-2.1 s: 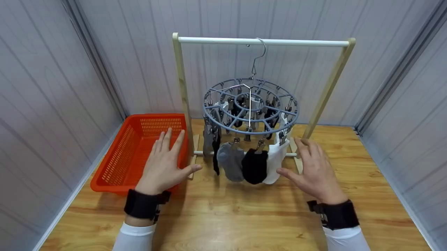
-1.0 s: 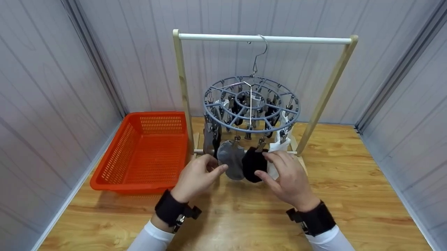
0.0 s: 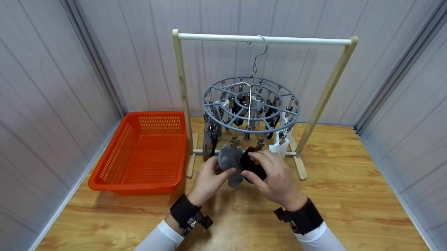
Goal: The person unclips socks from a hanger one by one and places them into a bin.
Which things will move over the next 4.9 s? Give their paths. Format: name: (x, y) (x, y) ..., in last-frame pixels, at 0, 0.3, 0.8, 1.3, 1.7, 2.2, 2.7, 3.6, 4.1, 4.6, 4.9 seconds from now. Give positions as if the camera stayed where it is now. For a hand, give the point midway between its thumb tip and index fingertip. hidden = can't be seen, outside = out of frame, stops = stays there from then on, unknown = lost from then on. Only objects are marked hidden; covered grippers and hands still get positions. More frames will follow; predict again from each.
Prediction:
gray sock: (231, 165) (233, 168) (236, 174) (238, 176) (242, 181) (242, 180) (243, 180) stops
left hand: (230, 163) (234, 166) (237, 169) (237, 170) (243, 172) (245, 172) (246, 174) (248, 176) stops
right hand: (244, 161) (243, 162) (243, 162) (241, 163) (247, 154) (248, 150) (250, 145) stops

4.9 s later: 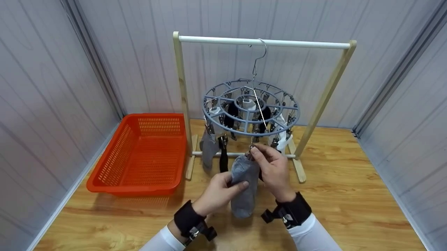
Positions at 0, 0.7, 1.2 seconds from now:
gray sock: (244, 185) (239, 195) (221, 194)
left hand: (246, 181) (239, 194) (221, 185)

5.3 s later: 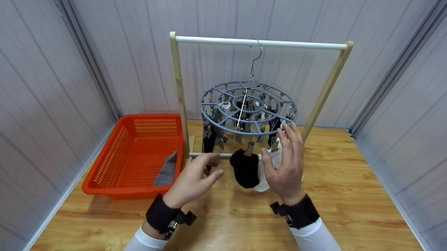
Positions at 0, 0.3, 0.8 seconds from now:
left hand: (220, 162) (223, 161) (232, 160)

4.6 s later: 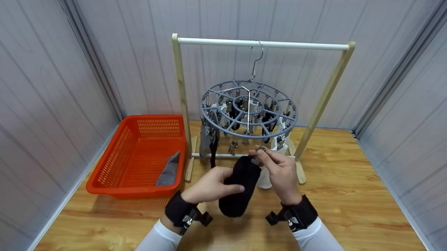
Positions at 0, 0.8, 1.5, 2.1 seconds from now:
black sock: (241, 186) (228, 189) (217, 179) (189, 162)
left hand: (241, 186) (229, 185) (217, 175) (190, 156)
right hand: (254, 149) (249, 150) (261, 148) (268, 140)

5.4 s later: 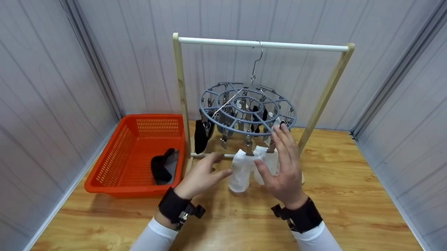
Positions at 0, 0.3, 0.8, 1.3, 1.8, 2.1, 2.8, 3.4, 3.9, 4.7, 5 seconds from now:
white sock: (241, 172) (241, 172) (240, 176) (239, 180) (240, 183) stops
left hand: (227, 162) (234, 164) (241, 169) (243, 171) (245, 174) (247, 175) (250, 181) stops
right hand: (263, 146) (270, 140) (267, 141) (266, 142) (265, 148) (255, 150) (251, 148) (254, 147) stops

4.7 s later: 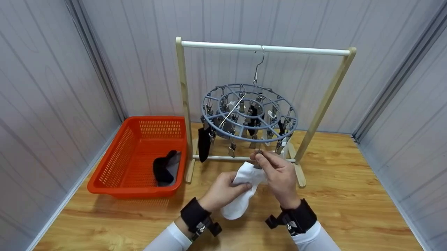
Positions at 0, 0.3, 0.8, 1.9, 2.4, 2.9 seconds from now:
white sock: (242, 189) (241, 189) (239, 189) (229, 184) (209, 176) (185, 166)
left hand: (249, 182) (249, 182) (246, 182) (234, 175) (215, 165) (191, 153)
right hand: (254, 153) (255, 152) (258, 150) (259, 150) (269, 148) (275, 143)

